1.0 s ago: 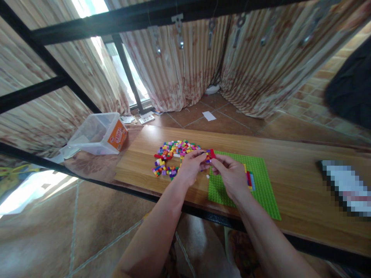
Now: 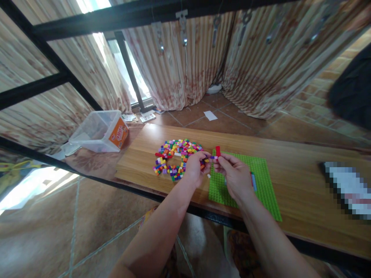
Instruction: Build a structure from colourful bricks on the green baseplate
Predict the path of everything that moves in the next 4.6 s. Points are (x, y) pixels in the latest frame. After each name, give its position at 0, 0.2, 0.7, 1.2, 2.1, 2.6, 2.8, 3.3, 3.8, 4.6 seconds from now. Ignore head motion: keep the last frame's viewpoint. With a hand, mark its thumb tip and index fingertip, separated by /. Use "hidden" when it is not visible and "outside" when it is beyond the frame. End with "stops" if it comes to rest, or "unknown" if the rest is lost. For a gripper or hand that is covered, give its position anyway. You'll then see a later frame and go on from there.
long red brick: (218, 151) (216, 152) (217, 153) (231, 150) (231, 152) (256, 150) (254, 152) (245, 154) (238, 156) (236, 162)
small pink brick: hidden hidden hidden hidden hidden (193, 150) (213, 159) (222, 164) (186, 150) hidden
left hand: (208, 153)/(210, 157) (217, 155)/(214, 159) (219, 157)/(215, 162) (181, 156)/(184, 157) (180, 155)/(184, 152) (195, 153)/(196, 153) (213, 160)/(214, 162) (218, 165)/(221, 166) (185, 151)/(188, 150) (195, 161)/(198, 158)
right hand: (218, 157)/(218, 155) (219, 156)/(218, 155) (219, 157)/(219, 154) (232, 155)/(233, 152) (234, 157)/(233, 152) (260, 156)/(260, 150) (260, 156)/(258, 152) (251, 156)/(249, 153) (241, 160)/(241, 158) (241, 162)/(239, 164)

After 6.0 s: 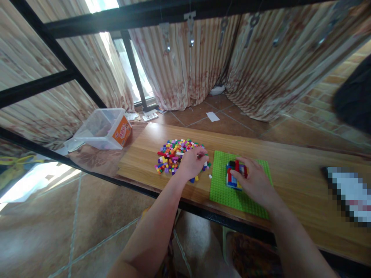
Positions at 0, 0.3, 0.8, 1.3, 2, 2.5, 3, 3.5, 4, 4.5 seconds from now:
long red brick: (237, 165) (252, 156) (237, 170) (251, 169) (252, 171) (257, 170) (250, 167) (246, 170) (253, 170) (253, 170)
small white brick: hidden (209, 163) (224, 165) (236, 160) (237, 160) (240, 160) (240, 162) (236, 164) (237, 164) (237, 167)
left hand: (207, 158)/(208, 157) (210, 158)/(212, 157) (229, 160)/(223, 164) (179, 153)/(181, 154) (182, 155)/(182, 154) (183, 156)/(185, 155) (186, 153)/(185, 153) (196, 157)/(197, 156) (198, 160)/(199, 157) (199, 160)/(200, 157)
right hand: (231, 170)/(233, 160) (243, 161)/(250, 152) (222, 166)/(222, 165) (237, 163)/(235, 162) (237, 163)/(236, 162) (243, 162)/(242, 163) (242, 163)/(241, 166) (234, 166)/(235, 166) (236, 168)/(237, 165) (239, 167)/(237, 164)

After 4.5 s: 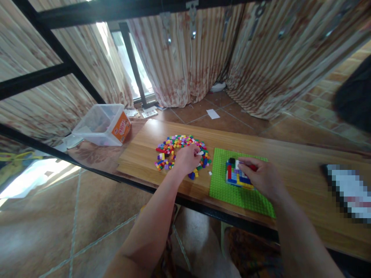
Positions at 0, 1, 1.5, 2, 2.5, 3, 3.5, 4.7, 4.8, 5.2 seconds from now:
long red brick: (253, 167) (249, 164) (247, 165) (248, 161) (249, 157) (243, 161) (243, 161) hidden hidden (246, 162)
small white brick: (201, 153) (204, 155) (213, 157) (220, 157) (221, 158) (220, 159) (221, 161) (230, 163) (232, 164) (250, 155)
left hand: (199, 156)/(200, 154) (201, 157)/(203, 156) (212, 159)/(215, 159) (218, 160)/(222, 159) (219, 160)/(222, 160) (218, 161)/(221, 161) (219, 162)/(222, 163) (231, 167)/(235, 159) (230, 167)/(234, 159) (194, 151)/(198, 147)
right hand: (239, 164)/(237, 161) (234, 164)/(234, 161) (234, 163)/(232, 160) (250, 158)/(246, 154) (249, 161)/(247, 155) (245, 161)/(238, 161) (244, 162)/(237, 162) (235, 166)/(230, 164) (237, 165)/(233, 163) (255, 159)/(251, 155)

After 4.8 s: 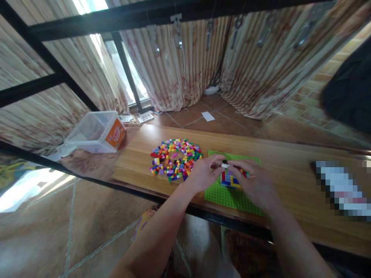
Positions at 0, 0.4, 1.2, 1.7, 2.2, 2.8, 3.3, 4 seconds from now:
small white brick: (225, 166) (242, 157) (242, 156) (241, 157) (241, 157) (240, 158) stops
small pink brick: hidden hidden (191, 152) (225, 166) stops
left hand: (224, 169)/(227, 161) (189, 154)/(192, 151) (191, 154)/(192, 154) (222, 166)/(225, 168) (223, 166)/(226, 163) (223, 167)/(225, 162) (227, 170)/(228, 166) (225, 165)/(226, 160)
right hand: (230, 167)/(226, 165) (247, 160)/(243, 156) (247, 159)/(243, 157) (246, 160)/(242, 158) (246, 160)/(242, 158) (245, 160)/(242, 158) (244, 160)/(240, 159) (244, 162)/(240, 161)

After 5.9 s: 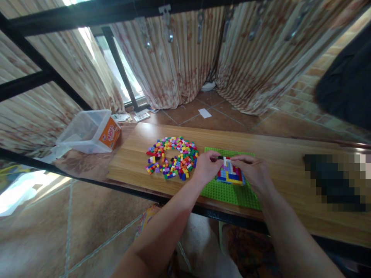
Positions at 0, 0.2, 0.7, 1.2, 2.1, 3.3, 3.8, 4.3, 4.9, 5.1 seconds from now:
small yellow brick: hidden hidden hidden hidden hidden (235, 161) (229, 162) stops
left hand: (222, 162)/(223, 157) (222, 162)/(222, 158) (211, 154)/(214, 150) (186, 145)/(188, 141) (179, 144)/(181, 141) (191, 147)/(193, 145) (191, 147)/(193, 146) stops
right hand: (230, 161)/(231, 160) (230, 161)/(230, 160) (243, 154)/(244, 152) (216, 164)/(212, 164) (190, 175)/(187, 174) (234, 164)/(231, 159) (231, 163)/(227, 160) (231, 163)/(226, 158) (230, 159)/(230, 155) (227, 159)/(228, 156)

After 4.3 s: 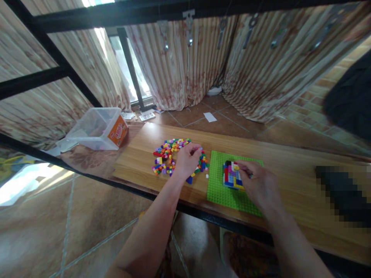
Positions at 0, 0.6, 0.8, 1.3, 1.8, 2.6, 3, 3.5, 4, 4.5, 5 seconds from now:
dark blue brick: hidden hidden hidden (189, 180) (189, 180) (190, 180) (196, 173) (249, 161) (247, 167) stops
left hand: (200, 151)/(203, 150) (201, 152)/(204, 150) (201, 152)/(204, 150) (201, 154)/(205, 151) (196, 150)/(199, 149) (192, 149)/(195, 147) (193, 149)/(196, 147) (197, 150)/(200, 150) (199, 152)/(203, 151) stops
right hand: (241, 169)/(235, 164) (240, 165)/(239, 162) (236, 165)/(237, 162) (235, 165)/(234, 163) (249, 158)/(245, 157) (190, 182)/(189, 179) (199, 177)/(193, 173) (249, 164)/(250, 159) (251, 169)/(247, 167) (246, 168)/(247, 165) (247, 166)/(248, 164)

